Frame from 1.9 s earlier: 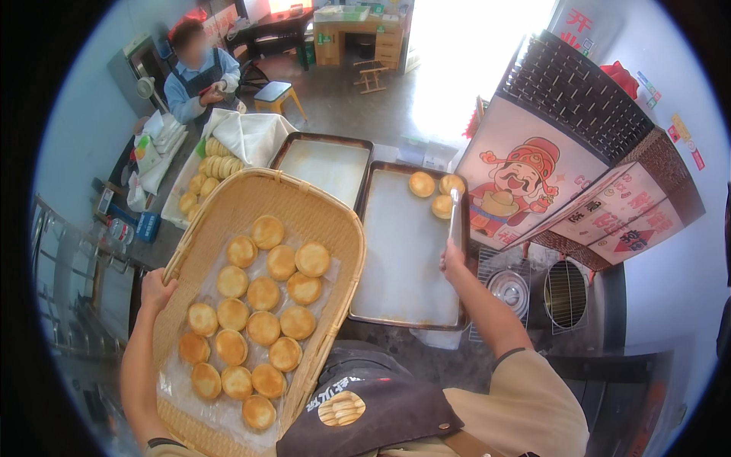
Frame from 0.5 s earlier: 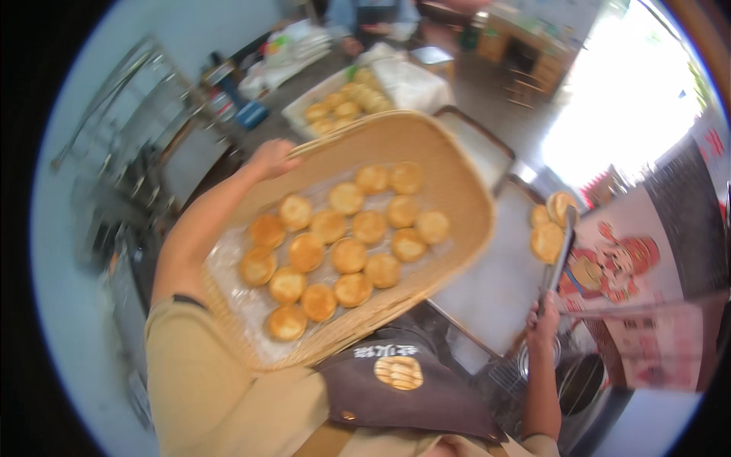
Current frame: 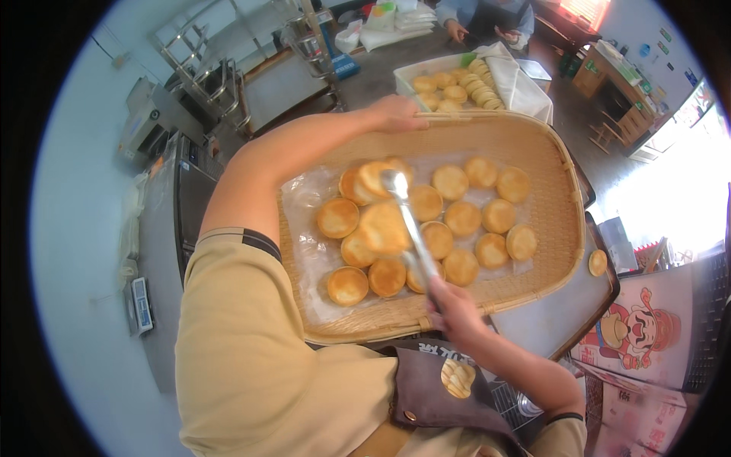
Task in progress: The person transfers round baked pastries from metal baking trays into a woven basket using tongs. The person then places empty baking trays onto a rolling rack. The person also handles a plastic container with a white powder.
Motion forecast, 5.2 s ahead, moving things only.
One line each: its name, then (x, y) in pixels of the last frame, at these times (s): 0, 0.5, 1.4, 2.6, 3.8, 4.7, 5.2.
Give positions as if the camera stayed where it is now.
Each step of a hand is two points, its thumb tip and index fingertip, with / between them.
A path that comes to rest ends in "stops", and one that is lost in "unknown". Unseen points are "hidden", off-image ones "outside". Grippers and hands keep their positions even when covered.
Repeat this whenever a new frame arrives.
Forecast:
woven basket: (432, 226) (429, 236) (420, 241) (413, 234) (406, 230) (400, 228) (391, 233)
metal tongs: (412, 234) (313, 255) (368, 285) (583, 331) (574, 261) (562, 271) (541, 265)
round golden pastry: (383, 179) (310, 195) (313, 203) stops
round golden pastry: (385, 227) (290, 228) (311, 261) (322, 276) stops
round golden pastry: (597, 263) (597, 263) (597, 263) (597, 263) (560, 216) (514, 194) (514, 194)
left hand: (424, 126)/(411, 123) (417, 139)/(404, 134) (414, 143)/(400, 136) (400, 135)/(389, 130) (386, 136)/(374, 130) (374, 138)/(359, 133) (352, 149)/(346, 140)
right hand: (435, 279)/(431, 298) (329, 283)/(330, 306) (409, 316)/(416, 305) (574, 353)/(562, 354) (577, 304)/(578, 299) (536, 310)/(535, 317) (486, 289)/(485, 299)

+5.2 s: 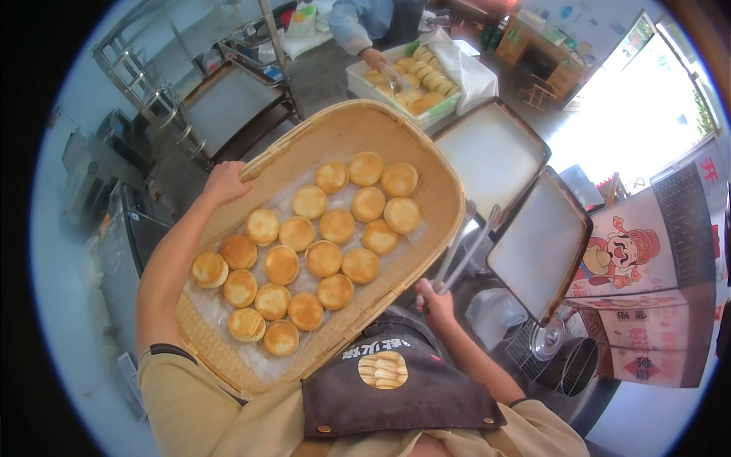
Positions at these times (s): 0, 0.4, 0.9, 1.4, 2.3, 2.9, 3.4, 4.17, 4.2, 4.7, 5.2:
woven basket: (318, 246) (314, 235) (334, 223) (399, 181) (399, 190) (396, 152) (376, 200) stops
metal tongs: (464, 249) (411, 249) (420, 245) (468, 226) (458, 230) (491, 238) (499, 247) (499, 247) (499, 247) hidden hidden
pair of grey oven gloves: hidden hidden hidden (273, 183) (273, 183) (273, 183) (273, 183) (282, 216) (286, 220) (368, 314) (444, 388)
left hand: (248, 185)/(242, 178) (232, 207)/(228, 202) (271, 208)/(269, 203) (367, 182)/(366, 179) (359, 241)/(354, 242) (389, 183)/(385, 180) (303, 231)/(303, 234) (286, 211)/(285, 213) (292, 218)/(291, 218) (360, 342)/(362, 324) (424, 379)/(430, 366)
right hand: (421, 280)/(424, 288) (379, 271)/(381, 281) (392, 269)/(393, 275) (461, 224)/(457, 234) (442, 231)/(441, 238) (480, 245)/(479, 254) (444, 264)/(448, 263) (349, 246)/(349, 240) (340, 248)/(339, 241) (363, 288)/(362, 275) (467, 371)/(460, 355)

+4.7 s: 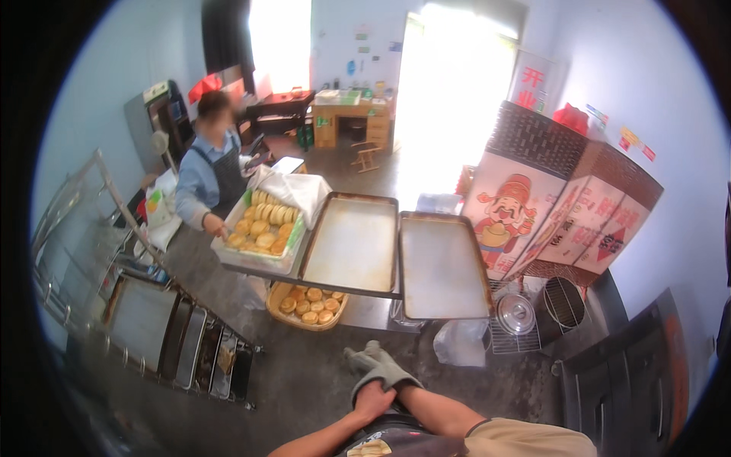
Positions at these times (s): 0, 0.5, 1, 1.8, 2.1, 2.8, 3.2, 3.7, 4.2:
metal baking tray: (443, 266) (443, 266) (443, 266) (443, 266) (443, 266) (436, 273) (451, 309) (444, 359) (310, 420)
pair of grey oven gloves: (379, 368) (471, 350) (521, 344) hidden hidden hidden hidden hidden hidden
left hand: (392, 390)/(383, 381) (453, 353)/(449, 351) (484, 324)/(501, 321) (476, 282)/(484, 286) (424, 298)/(429, 302) (410, 308)/(409, 314) (420, 357)/(417, 365) (414, 418)/(414, 421) outside
right hand: (361, 360)/(353, 356) (472, 332)/(458, 330) (534, 320)/(519, 314) (453, 296)/(454, 284) (448, 306)/(453, 299) (477, 298)/(474, 300) (498, 339)/(493, 341) (502, 388)/(497, 382) (393, 406)/(386, 400)

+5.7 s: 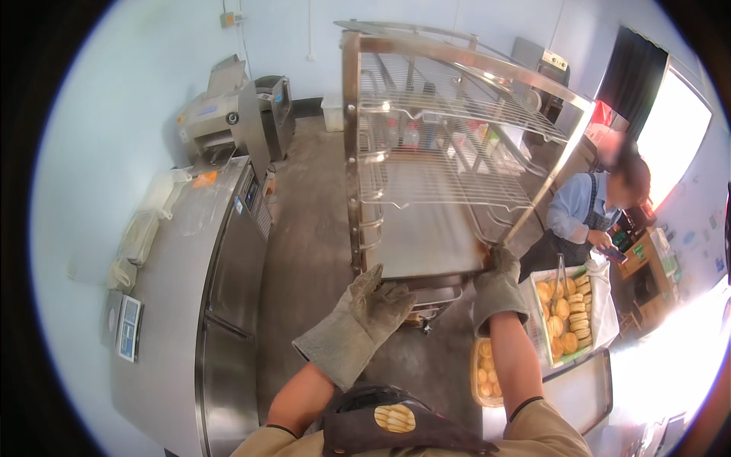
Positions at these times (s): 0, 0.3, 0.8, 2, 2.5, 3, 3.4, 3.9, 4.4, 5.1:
metal baking tray: (423, 223) (345, 336) stops
yellow-stained metal baking tray: (577, 394) (577, 394) (577, 394) (577, 394) (577, 394) (569, 399) (562, 408) (539, 452) outside outside
metal rolling rack: (440, 171) (420, 164) (407, 185) (328, 399) stops
left hand: (382, 277)/(391, 275) (353, 277)/(351, 262) (347, 259)/(338, 248) (267, 456)/(268, 445) outside (409, 418)/(407, 418) (498, 417)/(496, 419) (509, 433)/(505, 433) outside outside
right hand: (504, 246)/(498, 244) (512, 216)/(518, 212) (488, 240)/(482, 250) outside/(432, 445) outside (542, 445)/(532, 442) (523, 455)/(515, 454) outside outside outside

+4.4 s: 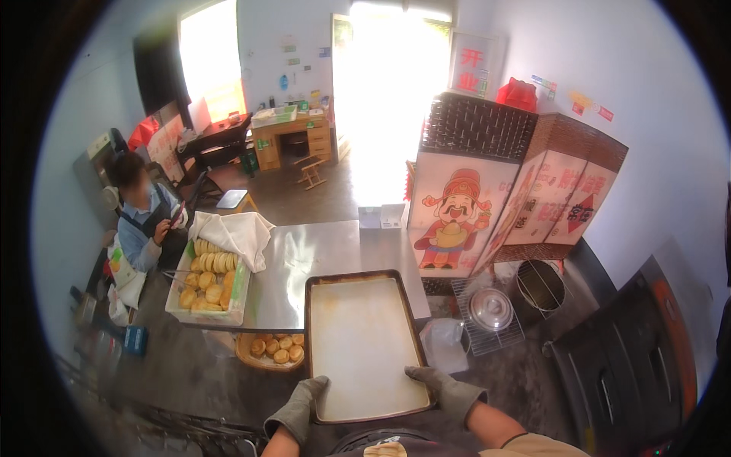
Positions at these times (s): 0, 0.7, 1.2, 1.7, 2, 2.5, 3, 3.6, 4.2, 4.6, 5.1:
yellow-stained metal baking tray: (365, 345) (393, 394) outside outside outside outside outside stops
left hand: (327, 380)/(333, 386) (381, 441)/(384, 445) outside outside unknown
right hand: (409, 370)/(402, 376) (458, 397)/(448, 392) outside/(413, 453) outside outside (185, 438)/(183, 431) outside outside outside outside outside

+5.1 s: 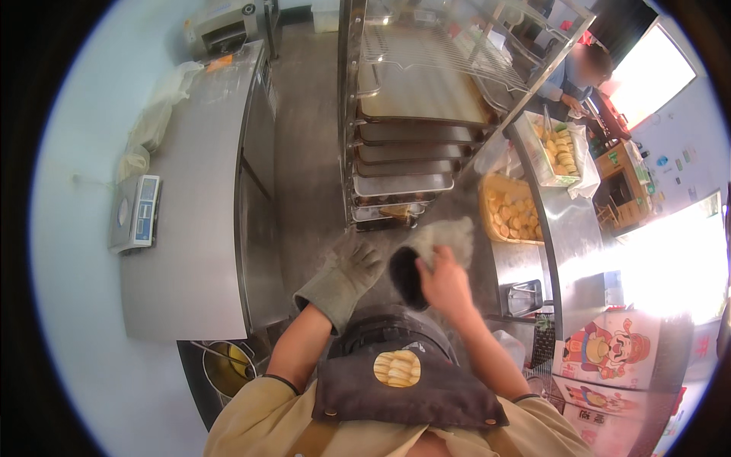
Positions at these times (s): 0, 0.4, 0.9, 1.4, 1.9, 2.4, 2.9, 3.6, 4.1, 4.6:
pair of grey oven gloves: (394, 268) (359, 270) (378, 280) (408, 265) (386, 248) (385, 233) (378, 220) (372, 221) (372, 221) hidden
left hand: (354, 232)/(354, 251) (384, 234)/(389, 246) (381, 271)/(393, 273) (347, 350)/(348, 349) (444, 425)/(442, 424) (466, 422)/(466, 423) (466, 424)/(466, 426) (399, 406)/(401, 406) (345, 425)/(344, 413) (424, 407)/(429, 403)
right hand: (420, 263)/(430, 264) (380, 295)/(390, 278) (400, 276)/(382, 280) (414, 262)/(411, 265) (389, 248)/(393, 243) (393, 222)/(391, 219) (397, 202)/(392, 203) (424, 304)/(422, 308) (365, 377)/(359, 376) (291, 365)/(284, 361)

